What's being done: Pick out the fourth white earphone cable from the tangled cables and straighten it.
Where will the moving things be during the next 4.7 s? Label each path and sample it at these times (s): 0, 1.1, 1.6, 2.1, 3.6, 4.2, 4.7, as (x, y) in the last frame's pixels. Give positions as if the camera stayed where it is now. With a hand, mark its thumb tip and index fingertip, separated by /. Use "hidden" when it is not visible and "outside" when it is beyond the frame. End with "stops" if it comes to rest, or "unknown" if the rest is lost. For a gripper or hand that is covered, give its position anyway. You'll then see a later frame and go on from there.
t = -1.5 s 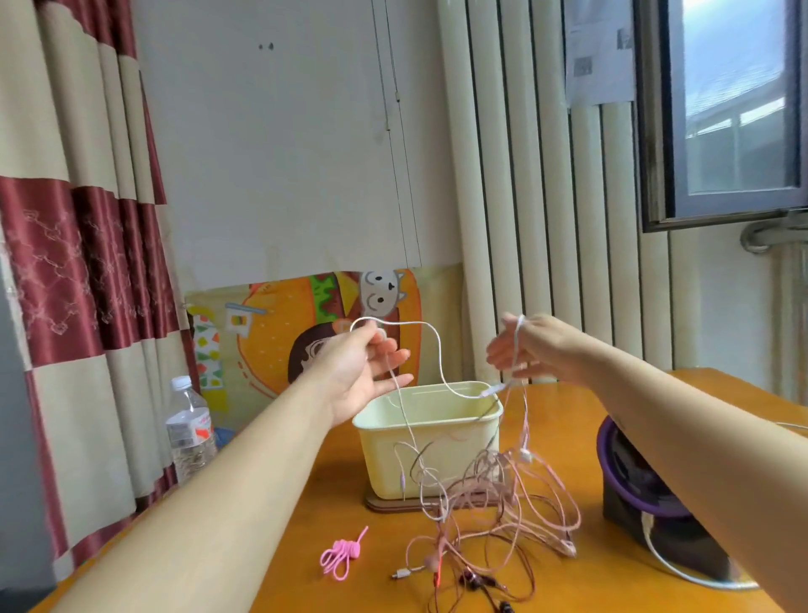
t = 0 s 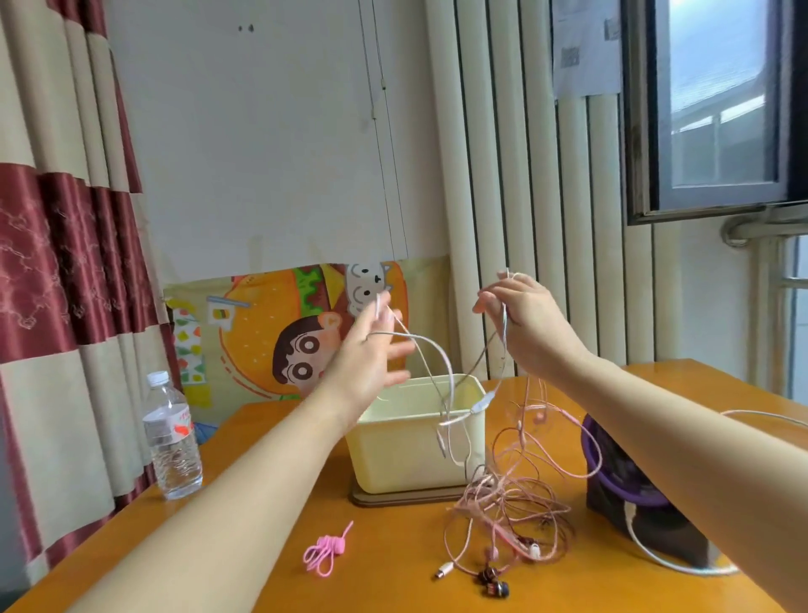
white earphone cable: (449, 379) (447, 428) (394, 416) (403, 408) (324, 519) (344, 405) (334, 330)
tangle of pink cables: (515, 506) (503, 533) (510, 528) (518, 534) (500, 535) stops
left hand: (386, 303)/(387, 282) (409, 332)/(396, 313) (304, 263)/(312, 237) (236, 274)/(229, 247) (207, 484)/(257, 489) (303, 370)/(311, 402) (292, 308)/(303, 331)
right hand: (485, 292)/(476, 310) (466, 367)/(479, 423) (463, 417)/(457, 426) (507, 445)/(515, 460) (330, 418)/(316, 431) (329, 435)/(334, 445) (323, 317)/(296, 332)

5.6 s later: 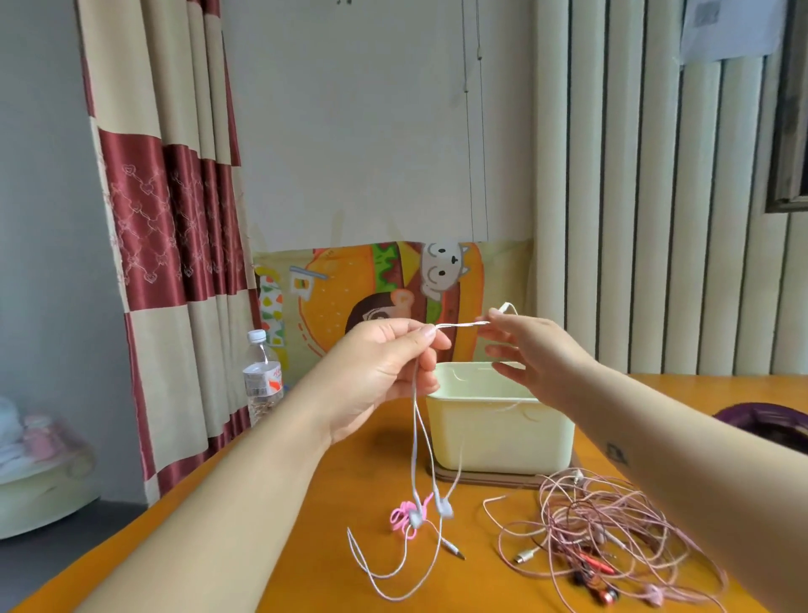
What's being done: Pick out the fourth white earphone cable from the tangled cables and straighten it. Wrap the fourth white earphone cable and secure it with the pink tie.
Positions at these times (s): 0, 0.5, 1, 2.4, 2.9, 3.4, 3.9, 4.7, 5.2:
white earphone cable: (436, 335) (424, 366) (432, 404) (427, 464) (436, 462) (433, 459) (437, 461) (414, 456) (433, 460)
left hand: (435, 329)/(455, 348) (419, 327)/(430, 348) (441, 370)/(450, 388) (420, 436)/(434, 426) (438, 431)/(461, 438) (435, 427)/(464, 435) (438, 424)/(464, 434) (413, 418)/(435, 430) (431, 426)/(455, 442)
right hand: (483, 312)/(470, 323) (476, 419)/(488, 452) (466, 353)/(461, 374) (418, 415)/(427, 442) (424, 397)/(437, 424) (424, 394)/(437, 423) (425, 386)/(428, 409) (418, 433)/(426, 456) (430, 395)/(442, 420)

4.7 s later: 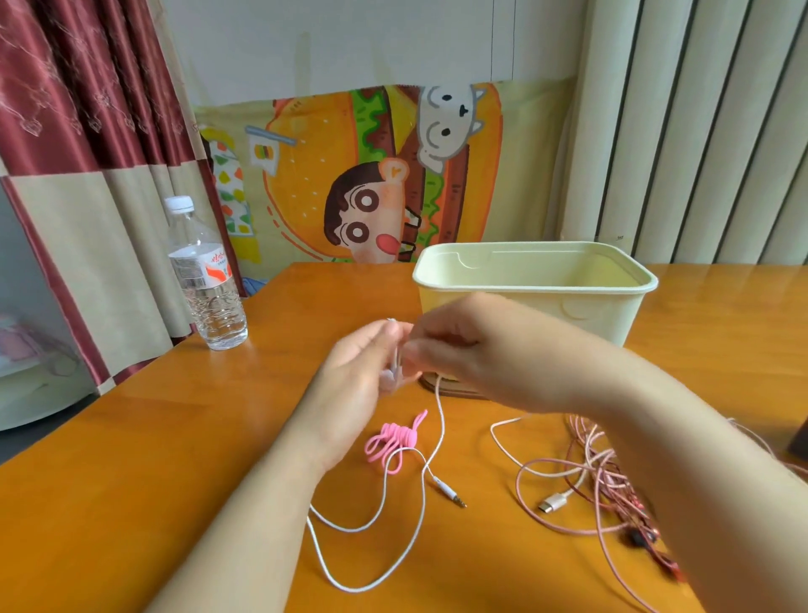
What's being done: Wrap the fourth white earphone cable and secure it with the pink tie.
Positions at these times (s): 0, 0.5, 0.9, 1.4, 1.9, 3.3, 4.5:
white earphone cable: (396, 374) (426, 383) (359, 340) (427, 382) (379, 355) (379, 338) (397, 368)
left hand: (397, 316)/(431, 334) (425, 330)/(464, 355) (340, 290)/(374, 280) (434, 324)/(474, 363) (371, 303)/(410, 311) (368, 299)/(403, 290) (402, 310)/(392, 358)
right hand: (402, 341)/(416, 376) (424, 280)/(442, 320) (385, 385)/(387, 418) (429, 283)/(437, 322) (384, 381)/(412, 410) (401, 354)/(416, 395) (405, 329)/(403, 351)

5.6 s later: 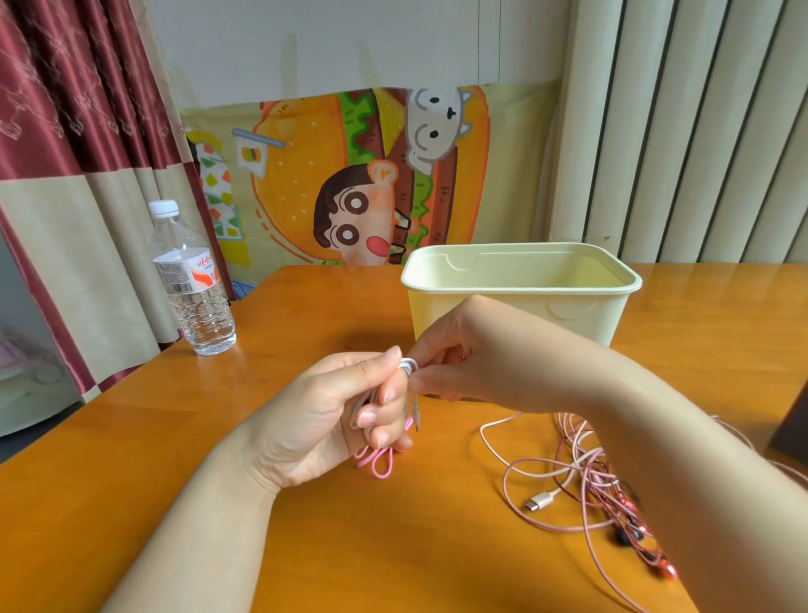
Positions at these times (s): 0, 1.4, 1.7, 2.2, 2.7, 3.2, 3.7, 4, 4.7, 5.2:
white earphone cable: (399, 382) (392, 375) (402, 364) (423, 376) (417, 371) (409, 384) (394, 357) (391, 348) (393, 357) (386, 368)
left hand: (410, 352)/(387, 400) (391, 326)/(399, 369) (422, 325)/(426, 363) (419, 353)/(426, 335) (433, 348)/(441, 308) (407, 326)/(412, 377) (387, 315)/(412, 320) (424, 343)/(425, 306) (406, 362)/(394, 382) (391, 374)/(378, 399)
right hand: (402, 376)/(397, 386) (399, 356)/(403, 365) (411, 342)/(415, 353) (431, 350)/(436, 363) (416, 347)/(422, 359) (416, 362)/(420, 375) (390, 337)/(399, 354) (396, 329)/(399, 345) (407, 352)/(419, 363) (394, 368)/(399, 374)

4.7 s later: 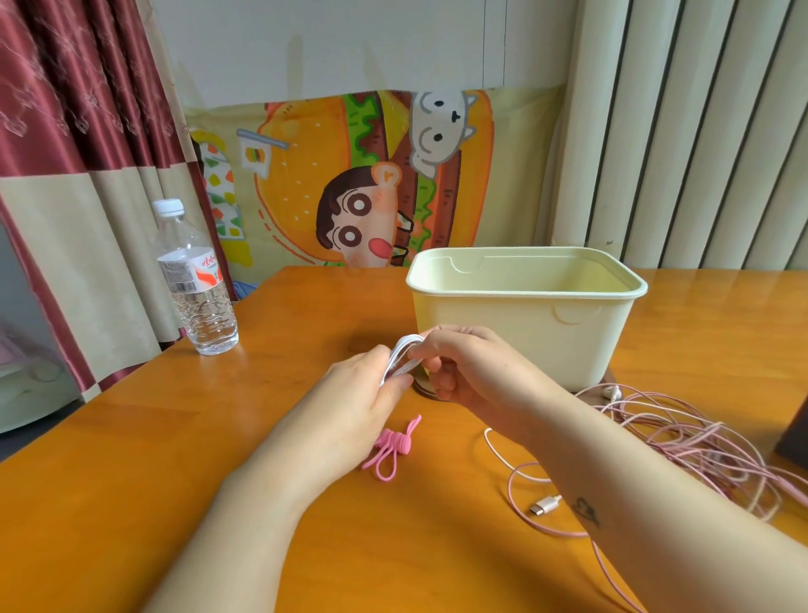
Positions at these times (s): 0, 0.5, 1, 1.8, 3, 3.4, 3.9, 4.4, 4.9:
white earphone cable: (399, 359) (392, 370) (386, 386) (389, 389) (401, 390) (402, 390) (403, 390) (404, 391) (377, 344)
pink magnetic cable tie: (405, 440) (405, 440) (398, 441) (403, 443) (404, 443) (403, 441) (402, 442) (403, 445) (443, 368)
left hand: (412, 364)/(400, 384) (397, 376)/(383, 401) (390, 390)/(391, 416) (394, 392)/(396, 423) (402, 396)/(395, 421) (403, 396)/(396, 421) (402, 396)/(395, 420) (405, 397)/(396, 422) (385, 336)/(400, 371)
right hand: (413, 354)/(426, 365) (400, 370)/(405, 376) (392, 453)/(401, 433) (400, 445)/(401, 435) (400, 441)/(401, 437) (392, 444)/(407, 438) (397, 449)/(407, 441) (396, 449)/(417, 448) (424, 357)/(437, 362)

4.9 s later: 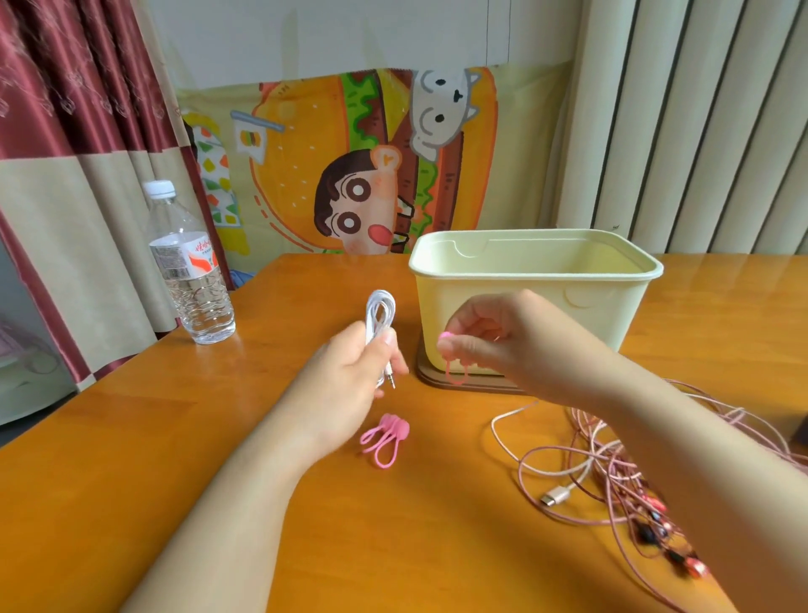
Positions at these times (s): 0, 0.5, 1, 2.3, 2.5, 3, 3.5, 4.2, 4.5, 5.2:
white earphone cable: (380, 329) (399, 315) (420, 400) (436, 384) (437, 368) (431, 354) (415, 330) (465, 402) (440, 393) (398, 320)
pink magnetic cable tie: (451, 354) (438, 345) (487, 397) (444, 371) (435, 359) (433, 357) (411, 338) (450, 383) (448, 364) (401, 313)
left hand: (387, 320)/(404, 358) (415, 304)/(437, 337) (451, 376)/(454, 407) (449, 363)/(465, 398) (447, 352)/(457, 360) (436, 334)/(446, 331) (407, 314)/(408, 310) (467, 381)/(472, 393) (456, 363)/(459, 373) (386, 292)/(397, 289)
right hand: (430, 342)/(443, 347) (421, 337)/(428, 345) (419, 357)/(430, 360) (441, 370)/(439, 367) (442, 356)/(442, 356) (432, 343)/(435, 344) (427, 374)/(405, 341) (455, 383)/(455, 378) (447, 353)/(438, 352) (417, 324)/(421, 313)

